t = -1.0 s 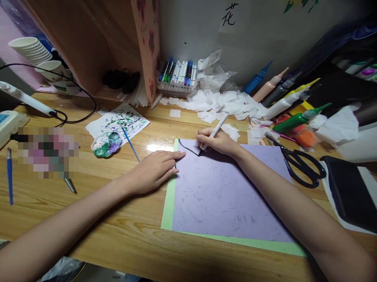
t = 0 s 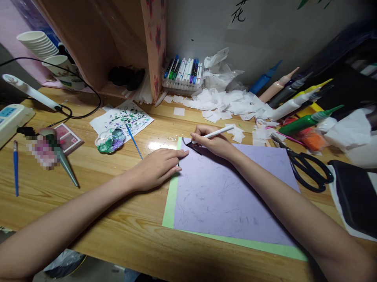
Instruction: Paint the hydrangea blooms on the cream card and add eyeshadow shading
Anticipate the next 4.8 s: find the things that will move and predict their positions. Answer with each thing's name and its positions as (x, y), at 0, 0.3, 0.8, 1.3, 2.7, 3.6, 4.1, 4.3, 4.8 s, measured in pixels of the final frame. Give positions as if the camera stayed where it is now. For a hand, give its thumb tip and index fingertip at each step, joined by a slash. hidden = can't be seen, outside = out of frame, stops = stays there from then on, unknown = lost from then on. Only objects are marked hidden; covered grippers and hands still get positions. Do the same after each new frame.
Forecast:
right hand: (190, 135)/(199, 142) (193, 135)/(203, 143) (198, 138)/(206, 145) (197, 135)/(205, 142) (188, 134)/(194, 138) (189, 133)/(195, 138) (189, 134)/(196, 139) (190, 137)/(197, 141) (191, 138)/(199, 141)

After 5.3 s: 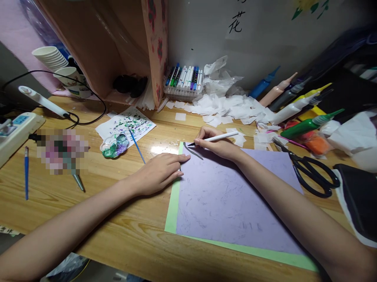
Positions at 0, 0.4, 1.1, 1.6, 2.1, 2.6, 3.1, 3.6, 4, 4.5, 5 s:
white marker pen: (214, 139) (213, 140) (222, 139) (224, 139) (217, 139) (219, 138) (218, 138) (215, 136) (217, 130) (226, 148) (227, 148)
left hand: (182, 175)/(181, 176) (183, 175)/(181, 176) (182, 175)/(179, 176) (182, 175)/(180, 176) (182, 175)/(180, 176) (182, 175)/(181, 175) (182, 174)/(181, 175) (182, 175)/(183, 174) (182, 174)/(179, 177) (182, 173)/(186, 169) (182, 173)/(184, 170)
right hand: (195, 141)/(202, 143) (193, 144)/(200, 146) (202, 148)/(210, 149) (205, 152)/(214, 151) (196, 140)/(206, 147) (206, 146)/(216, 149) (206, 147)/(215, 149) (204, 146)/(215, 148) (203, 135)/(209, 142) (211, 151)/(216, 157) (211, 150)/(216, 157)

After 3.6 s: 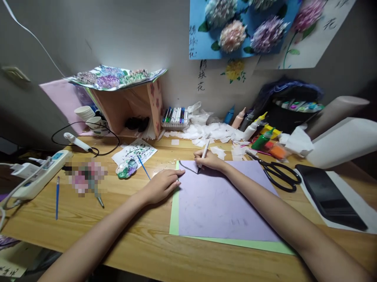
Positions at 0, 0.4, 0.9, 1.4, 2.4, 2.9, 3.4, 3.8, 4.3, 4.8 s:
white marker pen: (204, 154) (204, 150) (214, 163) (214, 164) (217, 160) (217, 170) (242, 147) stops
plastic bag of orange clay: (278, 152) (278, 152) (278, 152) (278, 152) (278, 152) (278, 152) (278, 152) (278, 152) (278, 152) (285, 157)
left hand: (180, 184)/(181, 185) (179, 183)/(178, 187) (180, 182)/(183, 181) (180, 182)/(182, 181) (195, 163)/(190, 166) (198, 173)/(196, 175) (231, 154)/(225, 160) (229, 153)/(221, 156) (233, 153)/(227, 150) unknown
right hand: (195, 162)/(202, 162) (191, 153)/(198, 158) (198, 163)/(204, 169) (198, 163)/(204, 169) (210, 154)/(207, 159) (204, 167)/(205, 172) (282, 171)/(292, 156) (312, 188)/(335, 180) (313, 187)/(340, 177) (344, 181)/(351, 184)

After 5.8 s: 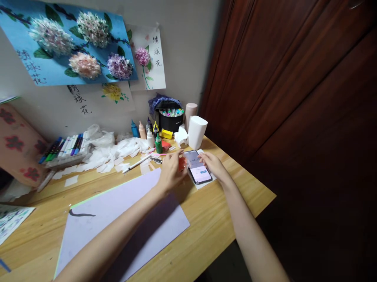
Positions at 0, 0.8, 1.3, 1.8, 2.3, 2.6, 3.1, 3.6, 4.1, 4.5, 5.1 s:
lavender card sheet: (123, 222) (123, 222) (123, 222) (123, 222) (123, 222) (123, 222) (121, 225) (120, 230) stops
plastic bag of orange clay: (182, 163) (178, 171) (178, 174) (178, 175) (178, 174) (177, 173) (171, 177) (169, 178) (170, 175) (171, 179) (168, 177)
left hand: (185, 164)/(184, 150) (178, 174)/(179, 160) (182, 178)/(178, 163) (183, 178)/(178, 164) (183, 178)/(178, 164) (182, 178)/(176, 163) (174, 184)/(173, 168) (173, 184)/(170, 173) (174, 186)/(168, 184) (170, 186)/(167, 191) (167, 188)/(164, 195)
right hand: (198, 154)/(197, 159) (203, 164)/(209, 164) (201, 154)/(197, 153) (202, 154)/(201, 154) (201, 159)/(208, 162) (185, 165)/(187, 171) (173, 174)/(176, 179) (171, 179)/(173, 182) (167, 181)/(174, 184) (166, 189)/(173, 189) (166, 192)/(173, 193)

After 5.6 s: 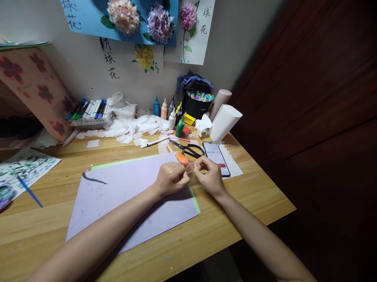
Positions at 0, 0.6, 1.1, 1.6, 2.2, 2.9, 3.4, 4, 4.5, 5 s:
plastic bag of orange clay: (183, 161) (188, 164) (187, 164) (186, 170) (187, 169) (189, 168) (190, 169) (197, 162) (186, 159) (188, 161)
left hand: (184, 173)/(181, 180) (194, 173)/(192, 154) (193, 172)/(188, 158) (193, 177)/(191, 159) (191, 174)/(193, 158) (192, 173)/(194, 157) (192, 175)/(193, 157) (194, 172)/(194, 153) (185, 159)/(187, 157) (186, 160)/(188, 158)
right hand: (194, 165)/(198, 170) (195, 163)/(197, 163) (194, 167)/(191, 160) (189, 177)/(187, 167) (188, 171)/(189, 166) (193, 167)/(192, 166) (194, 170)/(191, 169) (194, 166)/(199, 158) (190, 167)/(194, 159) (187, 169)/(187, 160)

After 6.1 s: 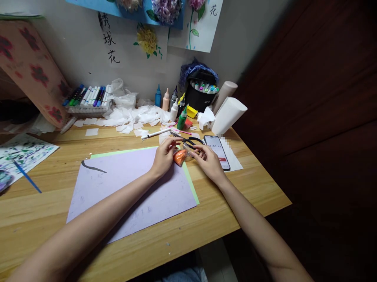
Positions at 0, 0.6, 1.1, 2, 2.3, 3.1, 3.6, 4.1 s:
plastic bag of orange clay: (181, 156) (180, 157) (182, 156) (186, 162) (184, 162) (186, 162) (185, 160) (190, 159)
left hand: (178, 145)/(183, 141) (178, 145)/(185, 138) (192, 165)/(181, 150) (196, 170)/(187, 160) (196, 173)/(187, 159) (196, 170)/(188, 161) (192, 160)/(188, 146) (191, 157)/(198, 157)
right hand: (193, 152)/(193, 148) (189, 154)/(190, 153) (192, 153)/(192, 155) (186, 165)/(182, 159) (185, 164)/(182, 160) (188, 164)/(186, 161) (200, 151)/(199, 144) (189, 158)/(197, 149)

